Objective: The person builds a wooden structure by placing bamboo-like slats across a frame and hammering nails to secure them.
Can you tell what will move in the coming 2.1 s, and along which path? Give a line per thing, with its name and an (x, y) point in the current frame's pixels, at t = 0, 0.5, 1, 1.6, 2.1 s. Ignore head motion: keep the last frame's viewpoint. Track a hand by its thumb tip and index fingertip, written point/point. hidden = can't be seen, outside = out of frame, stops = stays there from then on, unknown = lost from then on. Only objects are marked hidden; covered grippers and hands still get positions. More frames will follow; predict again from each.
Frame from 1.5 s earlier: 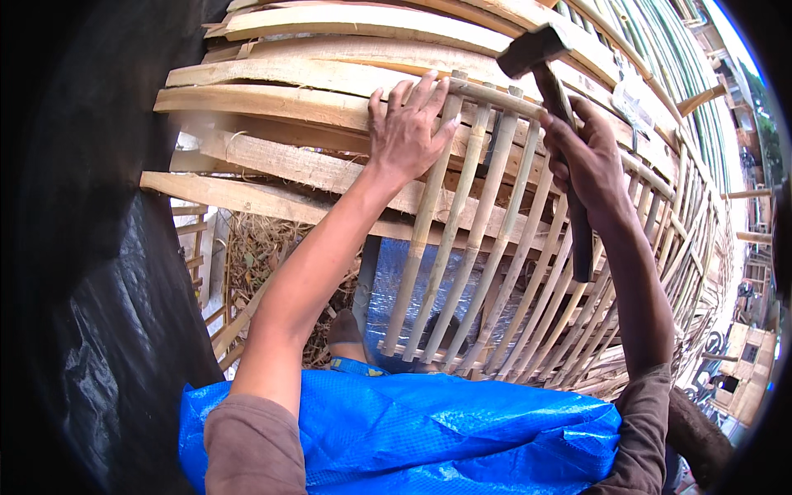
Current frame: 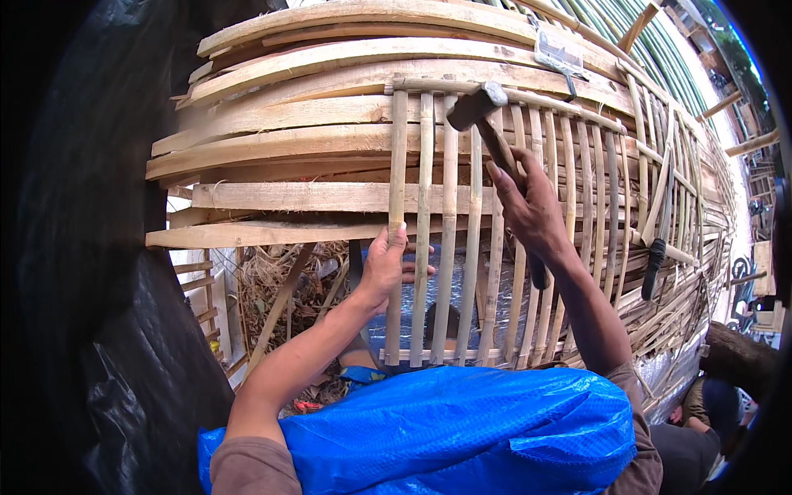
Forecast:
hammer with dark handle: (499, 151) (449, 102) (462, 80) (478, 108) (527, 143)
bamboo slat panel: (497, 225) (476, 214) (477, 222) (478, 219) (495, 215)
left hand: (402, 223)/(414, 234) (406, 228)/(419, 240) (407, 228)/(420, 243) (405, 235)/(388, 229) (407, 109)/(402, 92)
right hand: (493, 171)/(500, 158) (443, 111)/(454, 106) (443, 98)/(456, 98) (470, 117)/(483, 111) (520, 151)/(524, 152)

